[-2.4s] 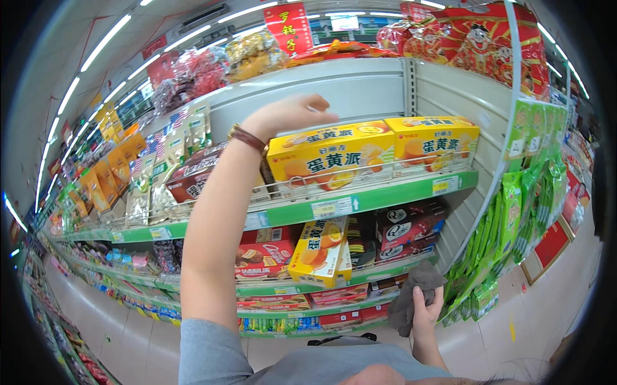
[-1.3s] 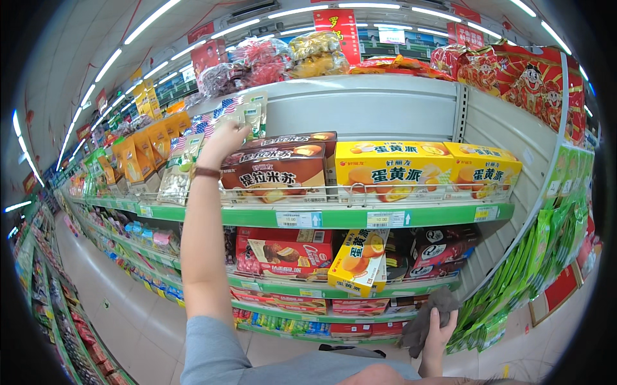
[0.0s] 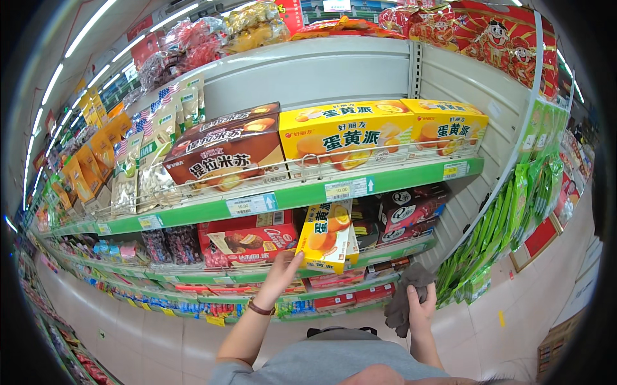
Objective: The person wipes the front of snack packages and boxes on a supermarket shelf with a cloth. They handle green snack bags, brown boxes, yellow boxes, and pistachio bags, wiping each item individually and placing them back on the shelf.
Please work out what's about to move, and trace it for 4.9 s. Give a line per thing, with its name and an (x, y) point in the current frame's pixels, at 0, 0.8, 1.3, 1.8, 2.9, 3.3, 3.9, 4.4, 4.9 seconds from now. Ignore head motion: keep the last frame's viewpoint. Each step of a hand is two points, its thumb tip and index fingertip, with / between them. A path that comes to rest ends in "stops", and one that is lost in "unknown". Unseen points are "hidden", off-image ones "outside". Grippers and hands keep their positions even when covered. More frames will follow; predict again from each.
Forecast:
dark gray cloth: (407, 296) (361, 282) (444, 263) (431, 283) (430, 287) (416, 284) (372, 264) (349, 258) (420, 242)
yellow custard pie box: (325, 236) (367, 264) (369, 262) (374, 20) (423, 97) stops
yellow custard pie box: (351, 248) (351, 248) (351, 248) (351, 248) (351, 248) (351, 248) (333, 232) (342, 247) (324, 244)
left hand: (301, 254)/(295, 252) (323, 297)/(317, 273) (311, 285)/(312, 249) (318, 70)/(292, 27) (414, 87)/(400, 92) (418, 163)/(413, 158) (325, 256)/(333, 260) (323, 289)/(314, 276) (268, 303)/(252, 253)
right hand: (410, 287)/(415, 274) (353, 305)/(347, 299) (441, 266)/(444, 256) (434, 280)/(437, 269) (434, 281)/(436, 270) (420, 279)/(420, 266) (373, 269)/(368, 260) (352, 283)/(350, 277) (419, 249)/(417, 236)

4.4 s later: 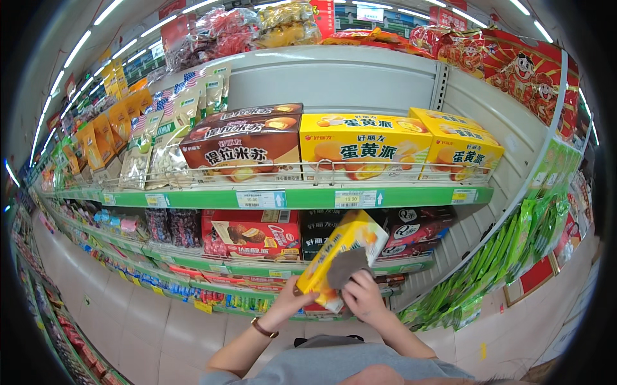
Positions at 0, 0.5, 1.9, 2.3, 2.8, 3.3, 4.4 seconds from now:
dark gray cloth: (347, 267) (420, 261) (414, 298) (408, 295) (409, 302) (411, 293) (196, 308)
yellow custard pie box: (342, 255) (325, 249) (359, 93) (363, 107) (377, 110) (383, 110) hidden
left hand: (317, 293)/(310, 279) (261, 298)/(253, 246) (316, 74)/(319, 64) (342, 108)/(329, 100) (382, 109)/(357, 107) (377, 105)/(359, 94) (202, 318)/(188, 291)
right hand: (346, 291)/(345, 285) (417, 268)/(417, 255) (419, 297)/(422, 286) (413, 295)/(415, 283) (414, 299)/(417, 287) (411, 297)/(412, 286) (206, 316)/(204, 297)

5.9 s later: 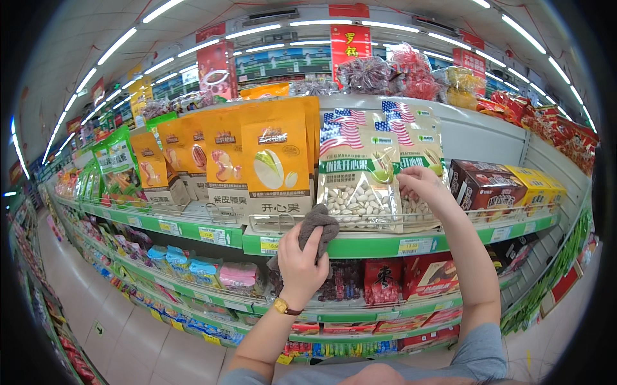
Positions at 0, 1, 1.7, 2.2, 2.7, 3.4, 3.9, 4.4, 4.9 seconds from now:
dark gray cloth: (314, 231) (327, 259) (360, 322) (353, 340) (319, 307) (335, 324) (359, 325) (342, 326) (341, 322)
pistachio bag with US flag: (416, 168) (484, 233) (354, 337) (342, 329) (345, 324) (364, 309) (350, 312) (373, 318) (372, 314)
left hand: (319, 250)/(319, 227) (327, 275)/(322, 251) (348, 339)/(363, 325) (349, 367)/(366, 351) (323, 314)/(324, 294) (328, 341)/(335, 323) (359, 343)/(372, 326) (348, 319)/(348, 301) (338, 330)/(343, 312)
right hand: (399, 175)/(399, 177) (499, 270)/(503, 258) (367, 352)/(369, 355) (359, 357)/(366, 343) (365, 335)/(365, 337) (389, 326)/(388, 322) (372, 332)/(371, 335) (395, 333)/(394, 332) (397, 329)/(395, 325)

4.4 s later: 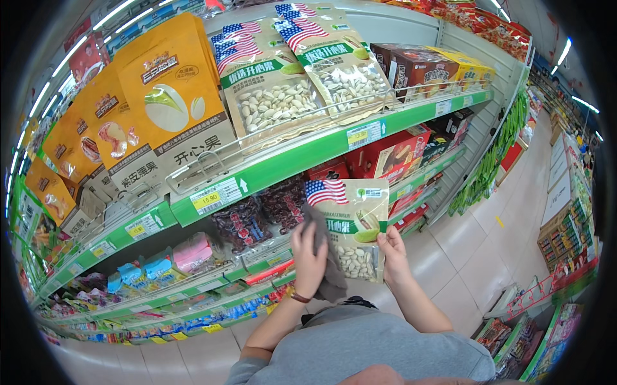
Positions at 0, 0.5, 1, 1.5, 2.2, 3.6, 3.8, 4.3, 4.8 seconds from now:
dark gray cloth: (323, 250) (320, 247) (293, 293) (279, 297) (268, 302) (274, 290) (278, 276) (331, 235) (340, 226)
pistachio bag with US flag: (350, 229) (347, 224) (333, 246) (323, 190) (303, 204) (305, 197) stops
pistachio bag with US flag: (337, 66) (337, 66) (337, 66) (337, 66) (337, 66) (443, 20) (451, 142) (370, 221) (353, 236)
left hand: (324, 241)/(315, 222) (321, 256)/(317, 236) (313, 266)/(319, 260) (279, 287)/(285, 281) (269, 286)/(275, 281) (265, 284)/(262, 276) (272, 278)/(266, 265) (339, 241)/(325, 215) (330, 240)/(338, 215)
right hand: (379, 234)/(378, 234) (379, 230)/(375, 226) (363, 243)/(356, 241) (347, 178)/(346, 179) (326, 201)/(321, 191) (459, 66)/(467, 55) (472, 172)/(479, 160) (384, 241)/(388, 222) (363, 253)/(361, 234)

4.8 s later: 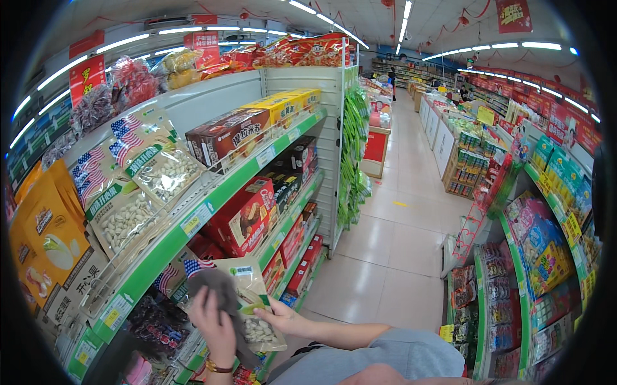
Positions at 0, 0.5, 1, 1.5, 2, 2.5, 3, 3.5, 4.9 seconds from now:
dark gray cloth: (220, 300) (247, 296) (216, 296) (255, 310) (255, 318) (225, 326) (222, 360) (216, 379) (223, 374)
pistachio bag with US flag: (241, 302) (246, 305) (242, 309) (256, 285) (255, 285) (244, 297) (192, 290) (171, 325) (163, 326)
left hand: (220, 314)/(212, 292) (267, 314)/(262, 296) (225, 297)/(212, 282) (269, 324)/(264, 307) (287, 329)/(276, 313) (244, 332)/(227, 320) (230, 366)/(215, 359) (224, 381)/(209, 377) (232, 377)/(218, 374)
right hand: (255, 311)/(246, 297) (265, 312)/(256, 296) (260, 316)/(250, 306) (279, 294)/(271, 283) (282, 290)/(274, 279) (266, 298)/(259, 289) (210, 274)/(205, 269) (174, 300)/(170, 294) (159, 150)/(175, 128)

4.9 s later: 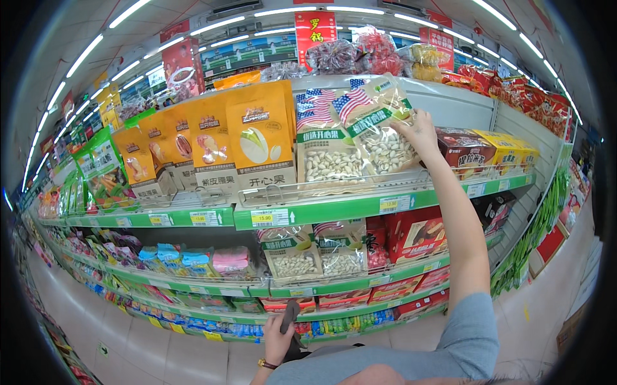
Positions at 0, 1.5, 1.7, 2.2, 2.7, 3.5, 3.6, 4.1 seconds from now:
dark gray cloth: (290, 318) (381, 265) (395, 282) (363, 274) (377, 292) (326, 301) (316, 304) (315, 306)
pistachio bag with US flag: (379, 127) (398, 287) (391, 282) (387, 292) (389, 267) (327, 259) (302, 253) (294, 255)
left hand: (293, 325)/(287, 314) (394, 271)/(390, 254) (412, 293)/(412, 275) (372, 281)/(367, 266) (381, 302)/(386, 287) (329, 315)/(330, 299) (319, 317)/(318, 303) (319, 318)/(316, 303)
right hand: (391, 126)/(411, 116) (402, 314)/(398, 306) (399, 313)/(396, 306) (396, 313)/(391, 308) (398, 289)/(389, 287) (344, 272)/(341, 274) (323, 265)/(321, 264) (326, 269)/(328, 258)

